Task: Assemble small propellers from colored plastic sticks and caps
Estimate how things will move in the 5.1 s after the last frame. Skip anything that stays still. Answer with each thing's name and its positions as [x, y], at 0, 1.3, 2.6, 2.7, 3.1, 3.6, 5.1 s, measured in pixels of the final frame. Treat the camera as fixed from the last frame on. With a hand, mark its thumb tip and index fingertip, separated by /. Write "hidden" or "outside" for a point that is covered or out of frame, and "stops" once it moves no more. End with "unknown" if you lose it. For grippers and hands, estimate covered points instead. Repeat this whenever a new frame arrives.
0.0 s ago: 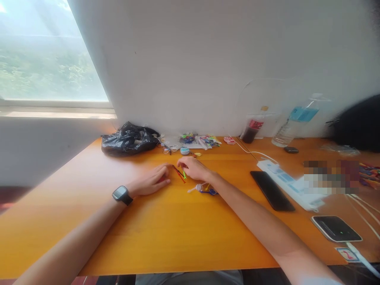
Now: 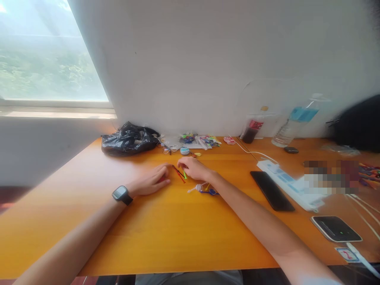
white plastic stick: [195, 188] [170, 166] [189, 159] [188, 165] hidden hidden hidden
yellow plastic stick: [213, 178] [213, 178] [213, 178] [213, 178] [213, 178] hidden [170, 168]
white plastic cap: [199, 187] [170, 167] hidden hidden [170, 168] hidden hidden
yellow plastic cap: hidden hidden [209, 180] [209, 180] hidden hidden [170, 168]
left hand: [170, 181]/[165, 181] [171, 174]/[172, 169] [173, 171]/[172, 171] [174, 173]/[173, 173] [167, 170]/[171, 166] [163, 175]/[171, 165] [168, 172]/[173, 165]
right hand: [185, 169]/[178, 170] [169, 167]/[171, 165] [187, 164]/[187, 163] [187, 167]/[188, 166] [178, 167]/[177, 166] [175, 177]/[169, 176] [169, 165]/[172, 166]

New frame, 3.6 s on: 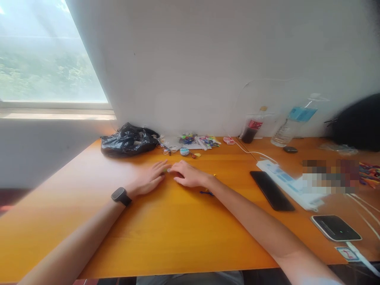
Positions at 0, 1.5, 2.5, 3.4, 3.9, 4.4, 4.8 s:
yellow plastic stick: hidden [170, 169] [184, 163] hidden hidden [180, 167] [180, 167]
blue plastic stick: [207, 192] [207, 192] [207, 192] [207, 192] [209, 193] [210, 194] [184, 177]
blue plastic cap: [212, 192] [212, 192] [212, 192] hidden hidden hidden [183, 176]
left hand: [163, 175]/[171, 165] [168, 173]/[173, 166] [173, 178]/[176, 177] [170, 185]/[168, 162] [171, 181]/[172, 164] [173, 176]/[176, 167] [171, 174]/[173, 160]
right hand: [175, 178]/[169, 177] [169, 166]/[172, 167] [181, 166]/[180, 163] [174, 173]/[171, 174] [173, 172]/[173, 176] [217, 201]/[212, 190] [187, 179]/[183, 178]

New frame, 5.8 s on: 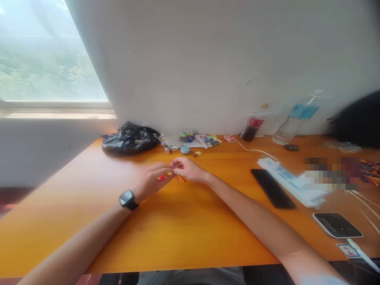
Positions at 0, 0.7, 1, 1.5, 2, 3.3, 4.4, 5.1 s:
red plastic stick: [183, 179] [183, 179] [183, 179] hidden hidden [177, 166] stops
green plastic stick: [185, 174] [185, 174] [185, 174] hidden hidden [180, 166] [178, 168] [178, 168]
white plastic stick: [190, 176] [190, 176] hidden hidden hidden [183, 166] [179, 168] [179, 168]
yellow plastic stick: [181, 165] [181, 165] [181, 165] [180, 161] [179, 158] [180, 163] stops
blue plastic stick: [176, 173] [183, 167] [183, 168] [177, 164] hidden [179, 166] [176, 168] [176, 168]
blue plastic cap: [172, 173] [173, 181] [170, 170] stops
left hand: [174, 176]/[176, 172] [175, 182]/[171, 186] [175, 182]/[179, 167] [174, 178]/[177, 164] [174, 170]/[178, 160] [174, 172]/[176, 157] [167, 160]/[170, 150] [171, 157]/[171, 146]
right hand: [172, 172]/[172, 169] [184, 166]/[183, 166] [180, 169]/[180, 168] [178, 178]/[176, 168] [175, 174]/[179, 162] [178, 189]/[177, 173] [206, 153]/[200, 151] [220, 135]/[223, 130]

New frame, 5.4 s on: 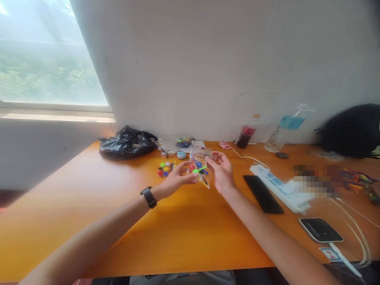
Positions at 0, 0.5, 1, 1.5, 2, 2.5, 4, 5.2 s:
clear plastic bag: [199, 166] [199, 161] [195, 153] [168, 141] [170, 142] stops
white plastic stick: hidden hidden hidden [186, 178] [186, 178] [188, 178] [174, 145] [186, 163]
blue stick with cap: [199, 165] [196, 170] [196, 179] [200, 183] [203, 181] [207, 179] hidden hidden
green stick with cap: [199, 171] [195, 167] [196, 173] [199, 175] [204, 170] [209, 165] [216, 165] [216, 165]
red stick with cap: [192, 165] [199, 160] hidden hidden hidden [215, 165] [219, 169] [219, 169]
black stick with cap: [204, 180] [204, 165] hidden hidden hidden hidden hidden hidden
left hand: [197, 173]/[196, 162] [197, 157]/[186, 165] [200, 151]/[190, 156] [155, 133]/[156, 127] [161, 137]/[161, 135] [190, 185]/[190, 182] [178, 143]/[175, 149] [187, 162]/[185, 163]
right hand: [208, 157]/[213, 152] [206, 173]/[205, 171] [203, 177]/[201, 171] [200, 178]/[200, 172] [191, 188]/[186, 174] [206, 179]/[201, 175] unknown

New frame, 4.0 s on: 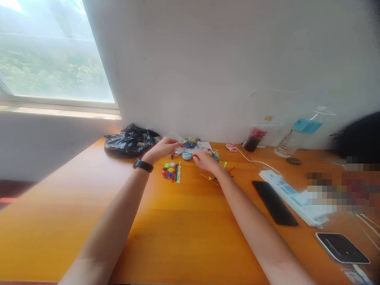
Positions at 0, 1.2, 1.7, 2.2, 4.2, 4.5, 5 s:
white plastic stick: [181, 146] [194, 165] [192, 163] [189, 156] [204, 174] stops
white plastic cap: hidden hidden [191, 159] hidden hidden hidden [184, 167]
yellow plastic stick: [209, 179] [209, 179] [209, 179] [209, 179] [209, 179] [212, 178] [204, 151]
yellow plastic cap: [210, 179] [210, 179] [210, 179] [210, 179] [210, 179] [207, 169] [202, 151]
left hand: [185, 144]/[182, 150] [194, 164]/[191, 165] [192, 161]/[188, 164] [192, 157]/[187, 161] [187, 172]/[188, 169] [188, 169]/[189, 166] [199, 153]/[200, 149]

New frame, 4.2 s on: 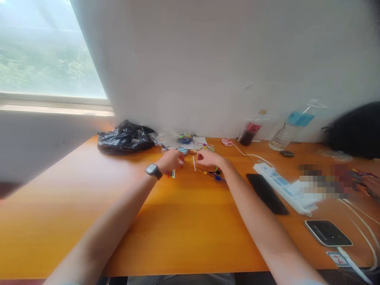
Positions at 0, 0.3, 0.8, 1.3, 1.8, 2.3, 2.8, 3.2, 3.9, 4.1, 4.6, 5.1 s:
yellow plastic stick: [203, 172] [206, 171] [196, 144] [190, 146] [190, 151] [194, 156] [192, 165] stops
yellow plastic cap: [205, 173] [202, 163] [196, 145] [190, 145] [188, 149] [186, 151] [183, 172] [180, 169] stops
left hand: [182, 167]/[183, 164] [183, 164]/[184, 161] [193, 148]/[195, 143] [189, 150]/[192, 146] [187, 153]/[190, 151] [184, 155]/[186, 153] [183, 176]/[184, 172] [172, 157]/[171, 159] [165, 160]/[171, 160] [163, 161]/[171, 160] [170, 160]/[172, 157] [180, 171]/[183, 163]
right hand: [197, 165]/[198, 163] [207, 174]/[209, 171] [197, 143]/[196, 143] [188, 143]/[189, 144] [187, 150]/[187, 147] [187, 150]/[189, 153] [189, 163]/[190, 158] [186, 159]/[187, 159] [185, 162]/[186, 162] [185, 163]/[186, 163] [191, 159]/[190, 160] [220, 184]/[221, 175]

